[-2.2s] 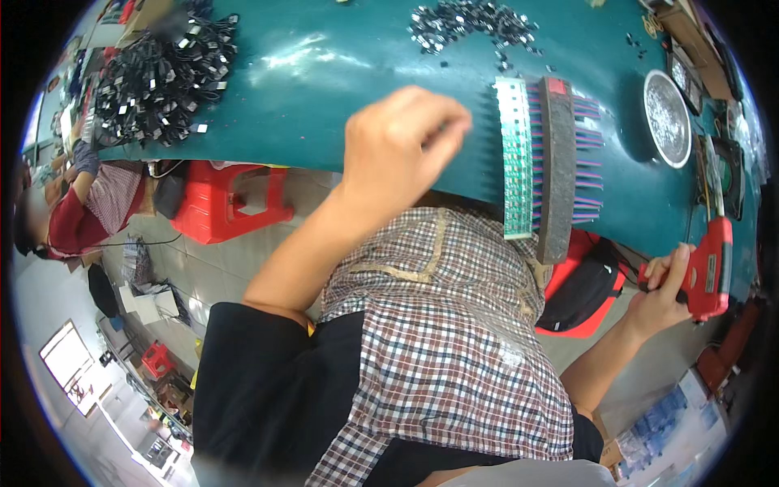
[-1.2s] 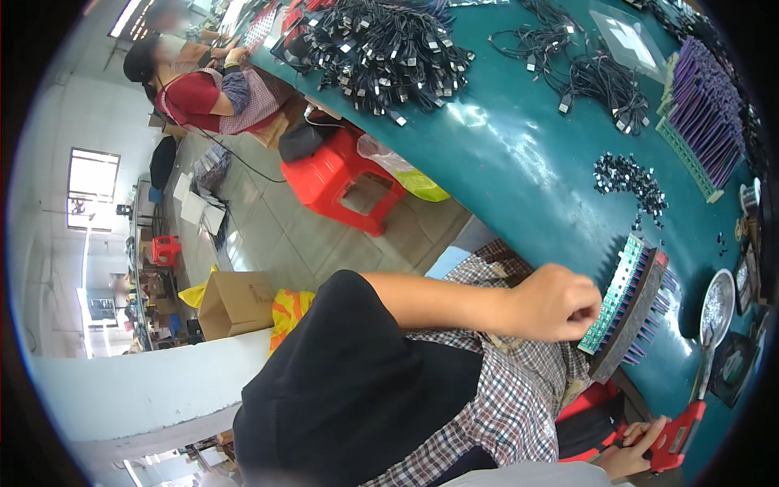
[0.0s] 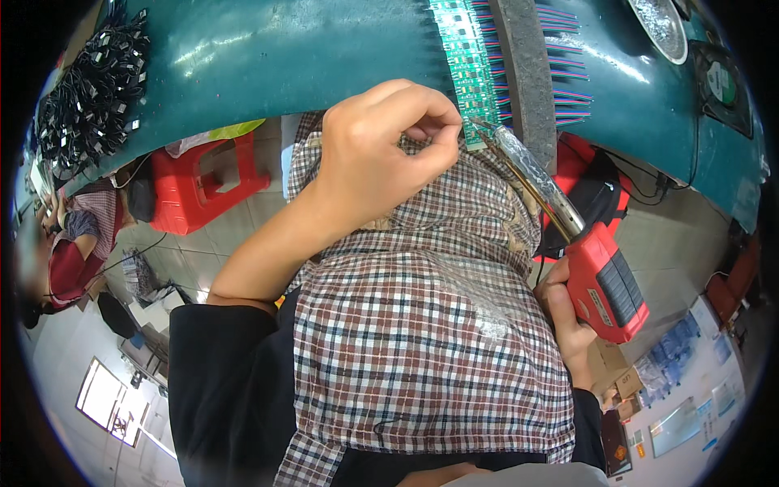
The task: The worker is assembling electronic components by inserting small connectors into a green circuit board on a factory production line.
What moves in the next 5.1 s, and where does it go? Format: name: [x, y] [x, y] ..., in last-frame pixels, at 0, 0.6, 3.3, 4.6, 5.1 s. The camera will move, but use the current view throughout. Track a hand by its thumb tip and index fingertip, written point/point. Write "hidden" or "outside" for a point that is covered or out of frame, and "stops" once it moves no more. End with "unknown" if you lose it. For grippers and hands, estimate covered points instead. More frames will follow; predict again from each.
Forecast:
red soldering gun: [599, 268] [602, 265] [604, 268] [736, 271] [733, 206]
right hand: [545, 290]/[548, 269] [542, 289]/[547, 263] [547, 286]/[555, 280] [701, 223]/[694, 213] [700, 185]/[703, 170]

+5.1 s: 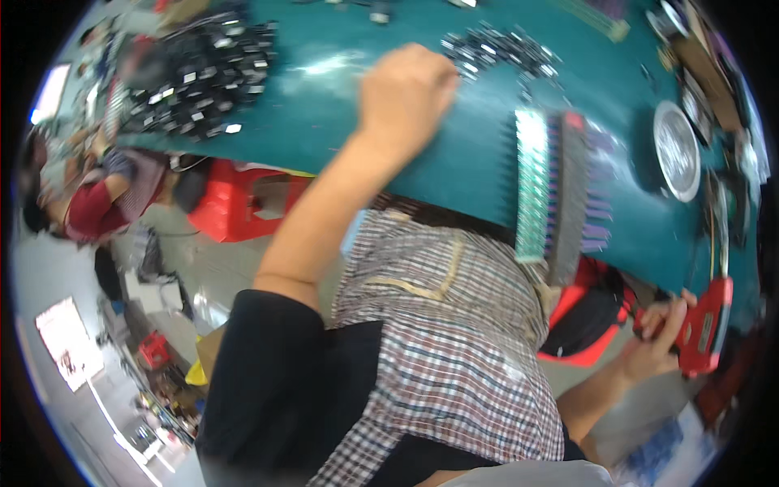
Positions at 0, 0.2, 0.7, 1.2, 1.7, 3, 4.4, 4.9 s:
red soldering gun: [707, 317] [704, 327] [702, 299] [658, 356] [591, 377] [588, 367] [704, 374] [712, 297]
left hand: [455, 83]/[450, 78] [467, 88]/[461, 87] [498, 162]/[502, 154] [503, 249]/[507, 244] [508, 249]/[511, 246] [507, 247]/[509, 242] [509, 248]/[511, 244] [409, 20]/[397, 3]
right hand: [681, 302]/[687, 291] [680, 305]/[686, 293] [675, 292]/[683, 280] [616, 355]/[625, 335] [541, 383]/[550, 365] [539, 381]/[545, 364] [686, 337]/[683, 329] [686, 285]/[692, 278]

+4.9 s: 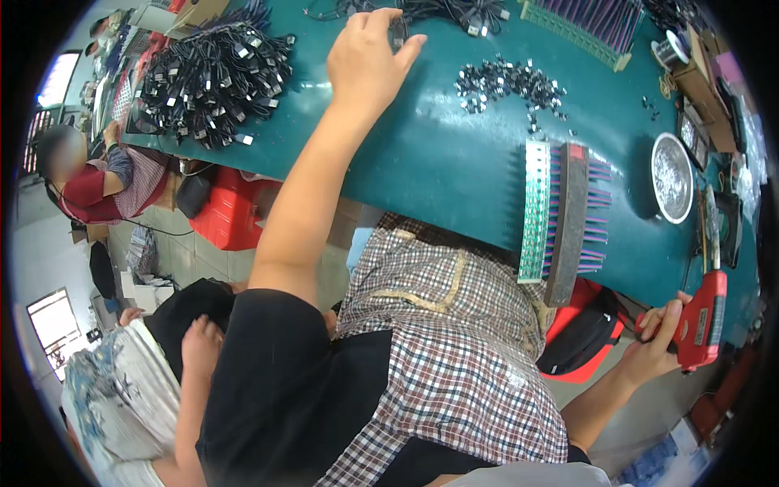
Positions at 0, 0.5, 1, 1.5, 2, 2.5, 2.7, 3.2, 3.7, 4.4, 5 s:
red soldering gun: [704, 310] [708, 314] [703, 319] [660, 201] [648, 203] [652, 213] [653, 235] [681, 230] [663, 294] [623, 291] [634, 295]
bundled black USB cable: [397, 27] [368, 118] [418, 80] [508, 212] [515, 222] [557, 236] [559, 250] [527, 195] [496, 151] stops
left hand: [415, 43]/[404, 26] [376, 122]/[367, 100] [444, 87]/[430, 81] [556, 213]/[544, 209] [555, 223]/[548, 219] [562, 232]/[549, 234] [566, 246]/[551, 248] [518, 183]/[511, 176] [527, 154]/[519, 147] [523, 149]/[514, 143] [519, 148]/[511, 142]
right hand: [677, 300]/[683, 294] [681, 305]/[684, 295] [672, 312]/[677, 297] [577, 237]/[618, 189] [573, 241]/[611, 192] [570, 247]/[598, 198] [570, 256]/[596, 209] [597, 247]/[633, 211] [604, 318]/[619, 280] [577, 305]/[583, 308] [585, 309]/[595, 303]

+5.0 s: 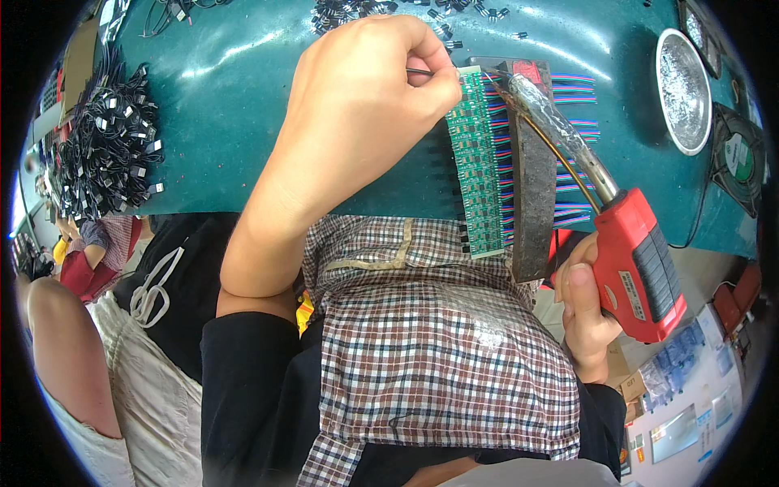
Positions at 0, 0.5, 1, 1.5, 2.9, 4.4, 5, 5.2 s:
red soldering gun: [633, 250] [631, 253] [623, 248] [633, 253] [659, 260] [675, 274] [667, 272] [648, 270]
bundled black USB cable: [419, 72] [420, 84] [422, 85] [432, 90] [341, 128] stops
bundled black USB cable: hidden hidden hidden hidden [191, 71] [265, 118] [418, 100] [426, 102]
left hand: [437, 72]/[425, 65] [452, 81]/[430, 75] [452, 81]/[432, 77] [456, 88]/[436, 83] [211, 54]/[200, 54] [304, 95]/[296, 86] [439, 106]/[436, 97] [441, 102]/[437, 92]
right hand: [570, 266]/[584, 256] [568, 271]/[572, 255] [562, 266]/[569, 261] [571, 272]/[577, 265] [605, 270]/[604, 251] [622, 278]/[619, 255] [606, 278]/[611, 254] [586, 280]/[593, 255]

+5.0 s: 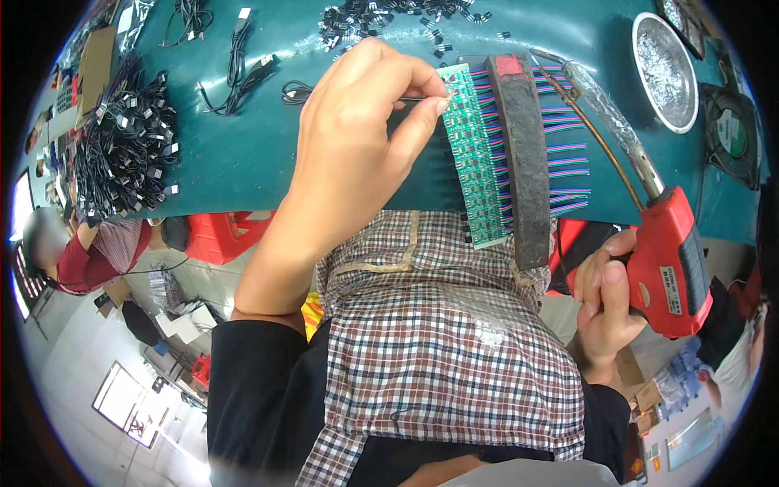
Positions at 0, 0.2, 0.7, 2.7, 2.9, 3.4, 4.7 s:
red soldering gun: [669, 248] [650, 250] [623, 238] [641, 246] [635, 251] [624, 247] [627, 251]
left hand: [430, 104]/[426, 94] [434, 101]/[429, 92] [435, 97]/[428, 88] [444, 86]/[448, 74] [453, 82]/[461, 78] [456, 88]/[470, 82] [457, 80]/[460, 69]
right hand: [607, 261]/[610, 238] [588, 266]/[593, 242] [563, 263]/[570, 252] [578, 269]/[582, 268] [571, 272]/[574, 266] [560, 273]/[566, 267] [564, 277]/[569, 272]

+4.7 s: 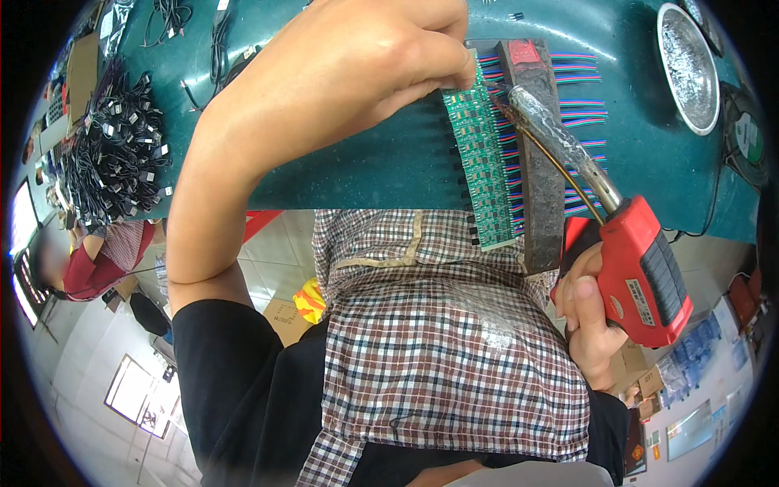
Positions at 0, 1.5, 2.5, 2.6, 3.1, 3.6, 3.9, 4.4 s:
red soldering gun: [640, 256] [660, 256] [665, 262] [664, 262] [641, 263] [631, 262] [631, 258] [629, 247]
bundled black USB cable: [234, 68] [234, 68] [401, 77] [404, 80] [413, 94] [418, 97] [416, 88] [420, 79]
left hand: [461, 69]/[466, 56] [192, 89]/[193, 98] [436, 73]/[416, 72] [442, 77]/[419, 76] [446, 97]/[429, 99] [445, 96]/[432, 94] [446, 88]/[426, 84] [446, 79]/[416, 76]
right hand: [575, 280]/[579, 273] [606, 268]/[603, 261] [609, 275]/[603, 274] [608, 275]/[601, 275] [584, 279]/[580, 271] [574, 276]/[575, 264] [571, 275]/[572, 271] [568, 267]/[572, 262]

